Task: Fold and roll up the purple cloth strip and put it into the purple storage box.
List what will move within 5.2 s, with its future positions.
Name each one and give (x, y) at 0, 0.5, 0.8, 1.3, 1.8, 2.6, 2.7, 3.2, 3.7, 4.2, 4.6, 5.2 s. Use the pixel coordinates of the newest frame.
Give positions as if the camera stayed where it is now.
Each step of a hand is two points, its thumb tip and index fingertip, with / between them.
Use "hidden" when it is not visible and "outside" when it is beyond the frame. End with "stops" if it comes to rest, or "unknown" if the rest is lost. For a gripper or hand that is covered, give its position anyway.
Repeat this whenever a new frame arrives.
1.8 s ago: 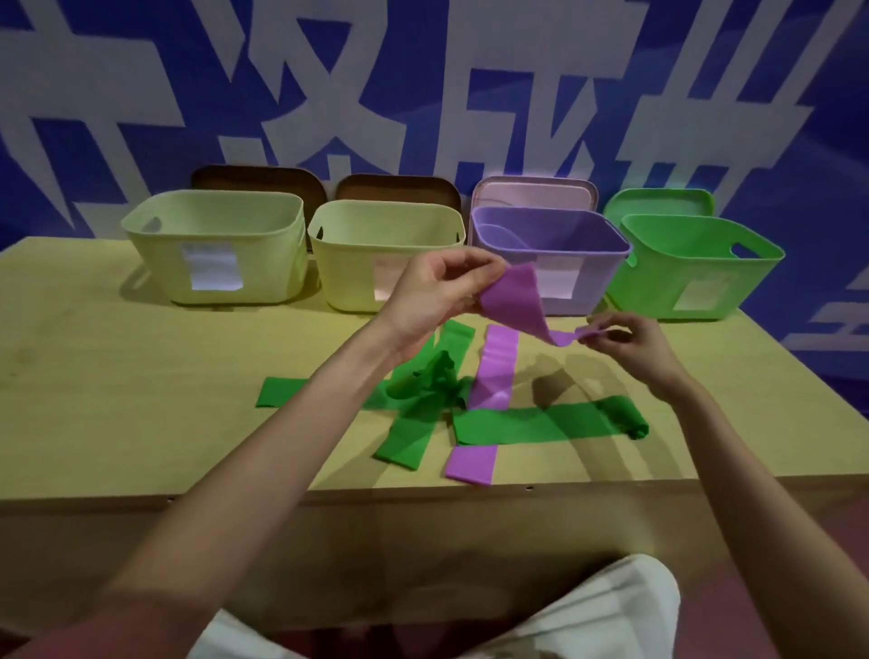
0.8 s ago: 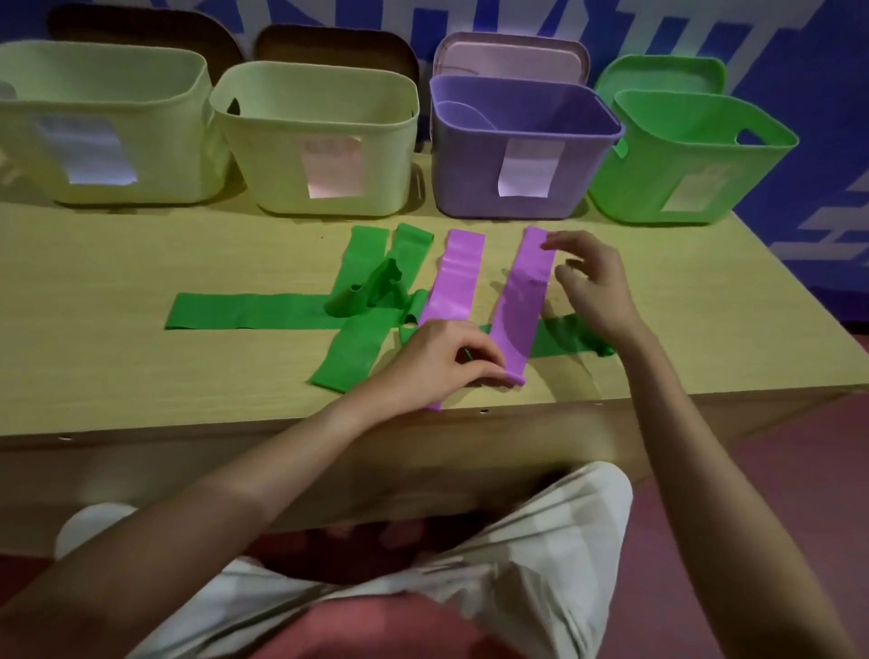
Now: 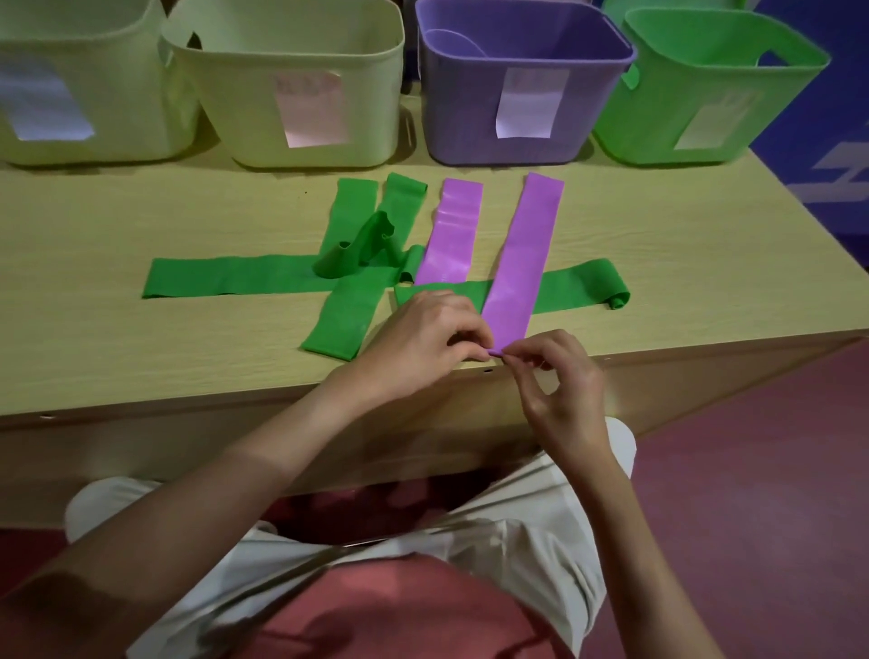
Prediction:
purple cloth strip: (523, 262) (520, 263) (519, 265) (518, 264) (521, 256) (526, 252) (525, 251) (527, 249) (532, 253) (508, 304) (487, 387) (442, 395)
left hand: (490, 352)/(488, 346) (479, 349)/(480, 343) (475, 354)/(478, 345) (469, 356)/(480, 337) (478, 345)/(492, 310) (484, 331)/(501, 282) (487, 322)/(501, 273) (497, 319)/(492, 304) (508, 291)/(504, 289) (494, 263)/(502, 255) (462, 283)/(471, 282) (411, 287)/(429, 332)
right hand: (510, 354)/(509, 354) (519, 359)/(510, 358) (523, 363)/(512, 355) (512, 396)/(518, 347) (496, 389)/(520, 323) (498, 368)/(513, 308) (501, 363)/(516, 304) (509, 352)/(518, 296) (532, 314)/(533, 286) (536, 264)/(554, 247) (492, 294)/(506, 292) (441, 318)/(471, 276)

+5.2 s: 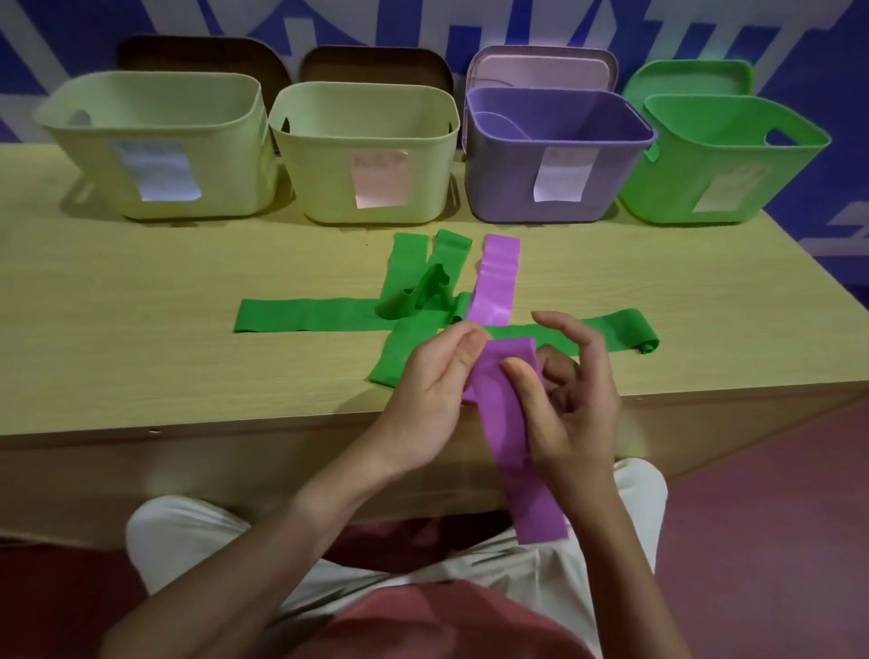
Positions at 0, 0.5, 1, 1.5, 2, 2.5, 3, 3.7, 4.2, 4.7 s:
purple cloth strip: (506, 421) (506, 422) (493, 391) (479, 399) (480, 397) (484, 393) (472, 383) (473, 390) (488, 399) (480, 400)
left hand: (482, 331)/(492, 368) (480, 323)/(479, 372) (472, 324)/(478, 372) (458, 319)/(450, 384) (453, 308)/(453, 367) (452, 305)/(449, 363) (446, 308)/(461, 349) (438, 319)/(451, 372) (459, 326)/(465, 376) (443, 335)/(457, 395)
right hand: (507, 357)/(534, 324) (506, 362)/(528, 362) (500, 362)/(513, 324) (487, 362)/(490, 364) (490, 349)/(486, 340) (492, 336)/(486, 345) (477, 341)/(482, 333) (484, 349)/(481, 340) (487, 356)/(504, 352) (493, 357)/(498, 354)

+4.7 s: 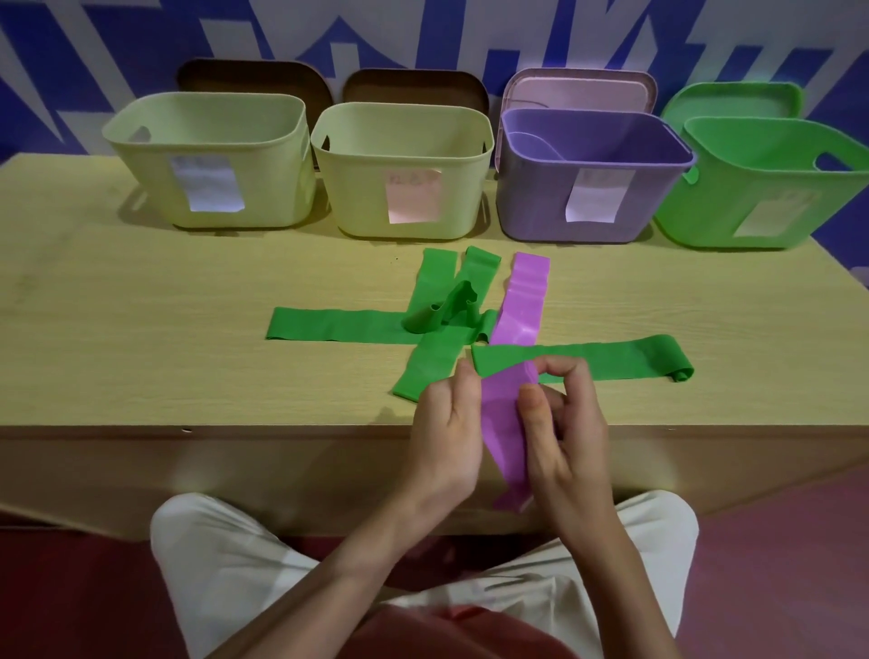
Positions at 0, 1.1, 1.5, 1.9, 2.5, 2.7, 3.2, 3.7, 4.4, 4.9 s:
purple cloth strip: (504, 421) (491, 440) (475, 436) (485, 437) (472, 441) (484, 441) (481, 443) (492, 442) (487, 441) (491, 460)
left hand: (468, 354)/(481, 415) (469, 372)/(470, 430) (453, 373)/(462, 413) (466, 365)/(468, 428) (453, 387)/(464, 420) (456, 363)/(473, 422) (451, 366)/(463, 427) (476, 355)/(489, 425) (458, 375)/(466, 420) (471, 387)/(471, 442)
right hand: (519, 379)/(524, 376) (496, 407)/(505, 407) (475, 402)/(492, 392) (490, 403)/(499, 401) (484, 412)/(488, 384) (493, 411)/(500, 399) (483, 418)/(494, 377) (499, 422)/(519, 421) (500, 425)/(530, 404) (501, 441)/(508, 428)

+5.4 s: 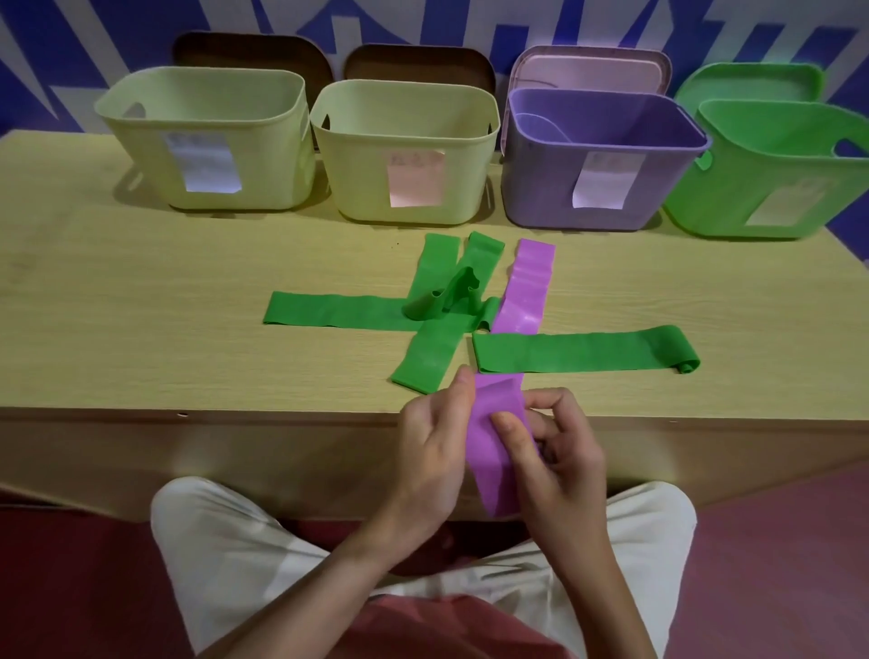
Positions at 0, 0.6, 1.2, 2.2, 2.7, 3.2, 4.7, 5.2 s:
purple cloth strip: (489, 442) (504, 421) (479, 413) (485, 402) (490, 398) (484, 395) (499, 434) (494, 296)
left hand: (474, 361)/(466, 434) (487, 341)/(488, 412) (450, 354)/(458, 387) (458, 337)/(466, 401) (468, 326)/(467, 389) (451, 343)/(448, 411) (491, 433)/(507, 447) (495, 306)/(489, 287)
right hand: (489, 415)/(508, 413) (514, 394)/(521, 373) (489, 395)/(497, 341) (482, 399)/(487, 343) (496, 386)/(498, 377) (485, 401)/(499, 364) (516, 429)/(494, 394) (579, 272)/(583, 246)

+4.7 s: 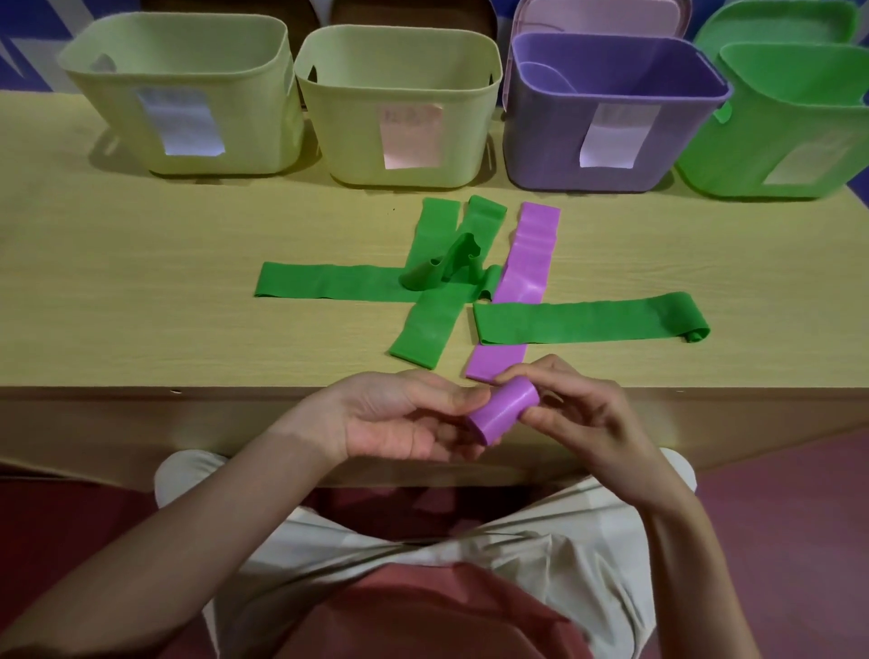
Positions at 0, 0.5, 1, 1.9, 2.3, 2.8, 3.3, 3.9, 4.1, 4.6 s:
purple cloth strip: (502, 409) (497, 264) (559, 179) (592, 144) (597, 154) (604, 110) hidden hidden hidden hidden
left hand: (494, 410)/(511, 422) (497, 275)/(492, 255) (556, 186)/(549, 164) (585, 132)/(590, 127) (591, 143)/(594, 131) (620, 69)/(603, 81) (546, 145)/(547, 148) (491, 369)/(482, 344) (502, 397)/(495, 357) (496, 320)/(501, 307)
right hand: (520, 404)/(496, 367) (587, 237)/(592, 208) (623, 149)/(634, 137) (678, 93)/(674, 102) (677, 91)/(671, 103) (701, 100)/(705, 87) (553, 223)/(566, 211) (513, 329)/(510, 323) (528, 317)/(538, 295) (562, 327)/(577, 308)

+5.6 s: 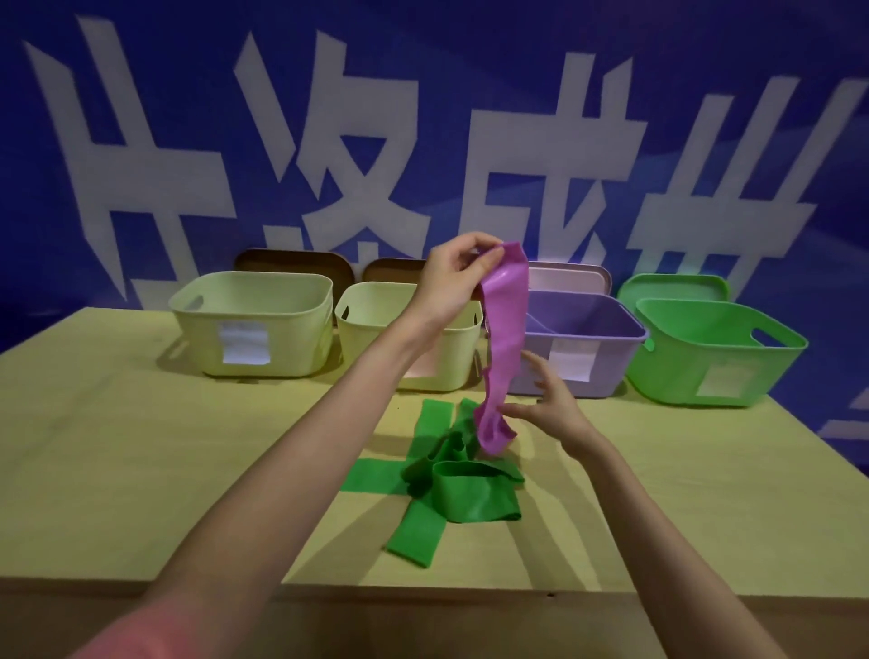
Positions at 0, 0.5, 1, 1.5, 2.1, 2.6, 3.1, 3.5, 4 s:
purple cloth strip: (504, 347) (541, 391) (576, 445) (585, 465) (585, 476) (583, 478) (583, 477) (583, 473) (582, 470)
left hand: (500, 251)/(509, 249) (519, 297)/(523, 294) (582, 370)/(571, 360) (606, 559)/(597, 536) (591, 566)/(588, 558) (575, 566)/(577, 564) (571, 572)/(573, 554) (573, 575)/(570, 536) (578, 566)/(584, 510)
right hand: (493, 409)/(513, 359) (574, 458)/(575, 460) (610, 498)/(613, 496) (612, 526)/(620, 522) (611, 579)/(611, 570) (622, 572)/(612, 568) (614, 592)/(610, 558) (597, 588)/(611, 540) (600, 579)/(600, 533)

